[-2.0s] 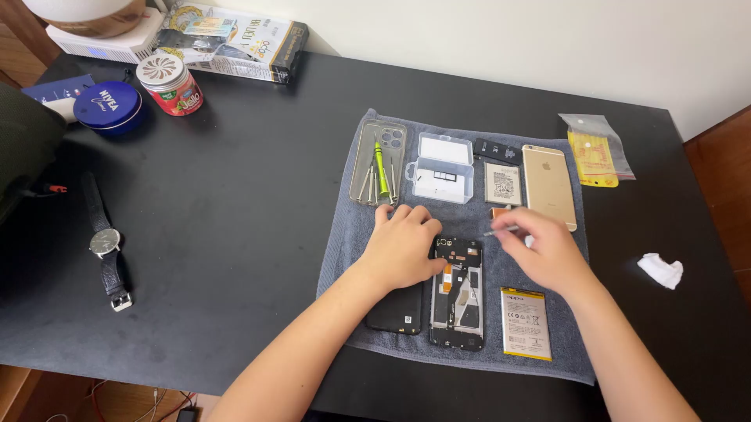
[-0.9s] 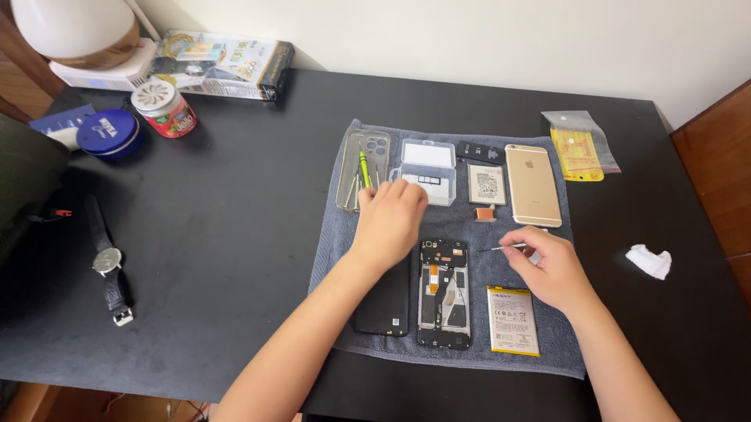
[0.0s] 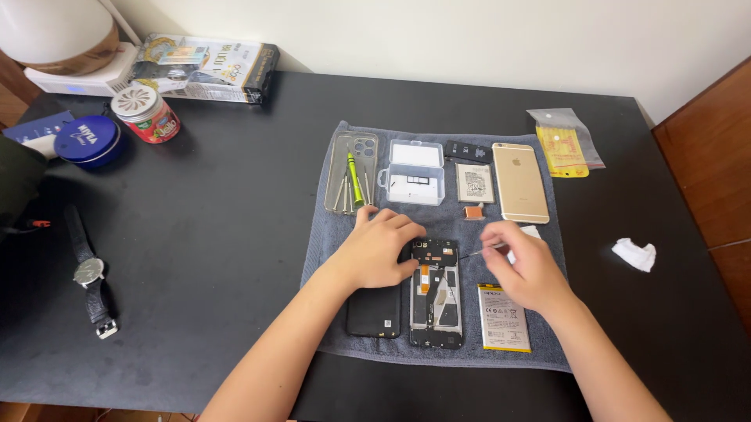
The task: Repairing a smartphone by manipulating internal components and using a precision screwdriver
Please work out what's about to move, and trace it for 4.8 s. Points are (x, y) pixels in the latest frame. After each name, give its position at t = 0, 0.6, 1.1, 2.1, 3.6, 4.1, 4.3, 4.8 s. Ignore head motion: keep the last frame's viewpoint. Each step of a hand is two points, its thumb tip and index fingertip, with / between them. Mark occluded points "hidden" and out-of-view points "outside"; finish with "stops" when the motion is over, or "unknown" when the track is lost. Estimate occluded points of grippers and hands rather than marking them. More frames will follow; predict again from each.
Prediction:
small silver precision screwdriver: (486, 250) (437, 243) (427, 246) hidden hidden hidden hidden hidden
left hand: (413, 263)/(419, 236) (406, 267)/(416, 237) (408, 269)/(411, 243) (406, 267)/(408, 245) stops
right hand: (488, 250)/(482, 244) (441, 248)/(431, 238) (434, 248)/(429, 248) (422, 247)/(419, 244) (424, 245)/(417, 247) (427, 249)/(425, 255) (424, 246)/(423, 251) (429, 253)/(431, 257)

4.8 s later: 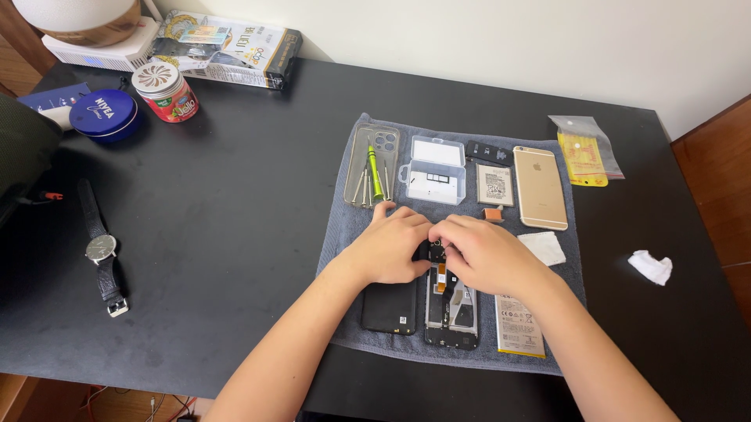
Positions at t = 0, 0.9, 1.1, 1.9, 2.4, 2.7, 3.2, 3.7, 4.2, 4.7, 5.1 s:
small silver precision screwdriver: hidden (454, 247) (498, 231) (532, 246) stops
black plastic motherboard cover: (438, 252) (438, 252) (438, 252) (466, 245) (484, 244) (489, 238) (484, 242) stops
left hand: (426, 266)/(425, 247) (431, 265)/(434, 236) (434, 266)/(438, 230) (437, 262)/(446, 227) (452, 260)/(462, 220) (448, 247)/(449, 228) (444, 251)/(447, 236) (447, 258)/(455, 252) (443, 255)/(448, 252) (443, 255)/(445, 255) (436, 259)/(437, 259)
right hand: (452, 253)/(453, 257) (462, 243)/(452, 242) (499, 235)/(495, 229) (479, 261)/(477, 241) (481, 273)/(480, 240) (480, 268)/(484, 235) (478, 271)/(480, 238) stops

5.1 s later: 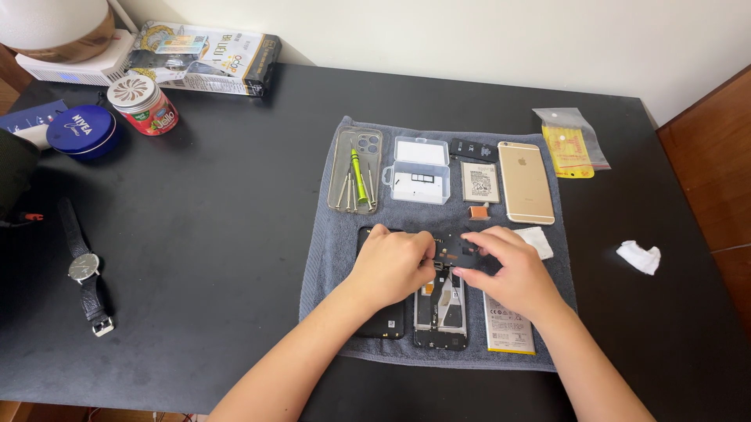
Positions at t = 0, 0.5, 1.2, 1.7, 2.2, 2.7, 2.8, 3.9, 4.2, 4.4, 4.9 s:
black plastic motherboard cover: (459, 251) (456, 253) (454, 251) (453, 249) (449, 259) (449, 262) (449, 263) (449, 271) (446, 264) (450, 260) (455, 252)
left hand: (423, 261)/(424, 261) (416, 259)/(419, 260) (405, 179)/(406, 174) (428, 226)/(431, 215) (435, 242)/(441, 234) (437, 249)/(444, 244) (438, 250)/(445, 246) (435, 256)/(434, 255) (411, 193)/(412, 189) (409, 176)/(412, 169) (445, 240)/(440, 212)
right hand: (463, 273)/(462, 240) (461, 274)/(459, 243) (463, 272)/(464, 240) (462, 272)/(464, 239) (459, 280)/(457, 246) (458, 283)/(457, 248) (458, 284)/(457, 250) (455, 290)/(452, 257) (458, 285)/(457, 252) (462, 282)/(462, 249) (462, 273)/(465, 238)

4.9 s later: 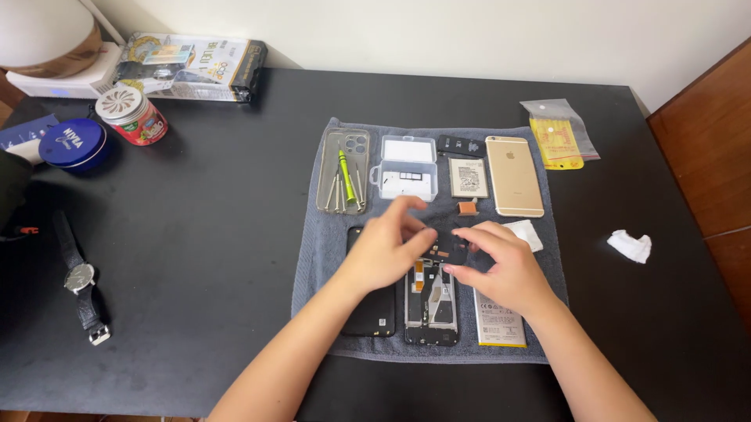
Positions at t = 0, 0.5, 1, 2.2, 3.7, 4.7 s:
black plastic motherboard cover: (444, 249) (443, 246) (436, 244) (373, 186) (409, 174) (411, 181)
left hand: (431, 238)/(427, 209) (435, 261)/(438, 232) (434, 255)/(435, 229) (369, 196)/(369, 178) (366, 196)/(366, 185) (414, 259)/(409, 256)
right hand: (451, 269)/(453, 235) (452, 268)/(455, 235) (448, 261)/(444, 249) (431, 177)/(428, 176) (426, 194)/(428, 172) (477, 257)/(472, 249)

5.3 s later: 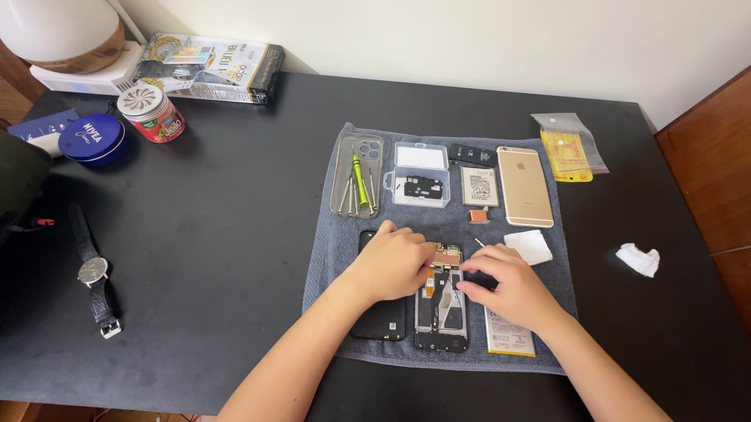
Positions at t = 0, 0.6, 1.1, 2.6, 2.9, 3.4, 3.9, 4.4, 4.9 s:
left hand: (422, 268)/(420, 270) (425, 267)/(420, 269) (423, 266)/(422, 267) (422, 265)/(419, 263) (417, 273)/(421, 264) (419, 277)/(420, 259) (416, 277)/(421, 260) (421, 272)/(431, 275) (392, 242)/(390, 242)

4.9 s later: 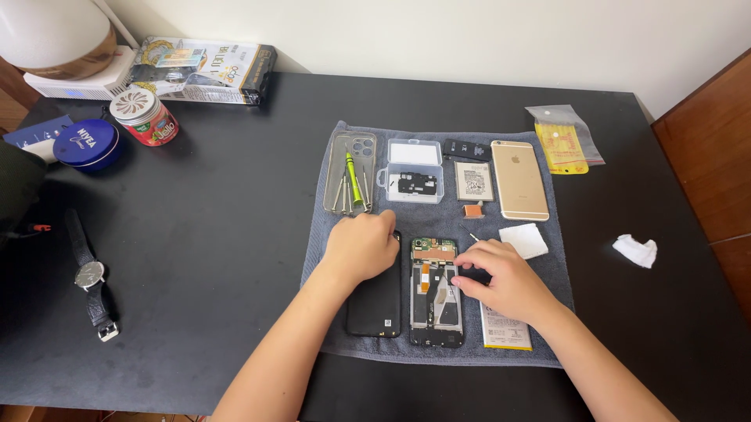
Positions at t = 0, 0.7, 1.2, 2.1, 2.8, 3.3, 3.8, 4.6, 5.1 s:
right hand: (459, 280)/(455, 267) (490, 264)/(484, 251) stops

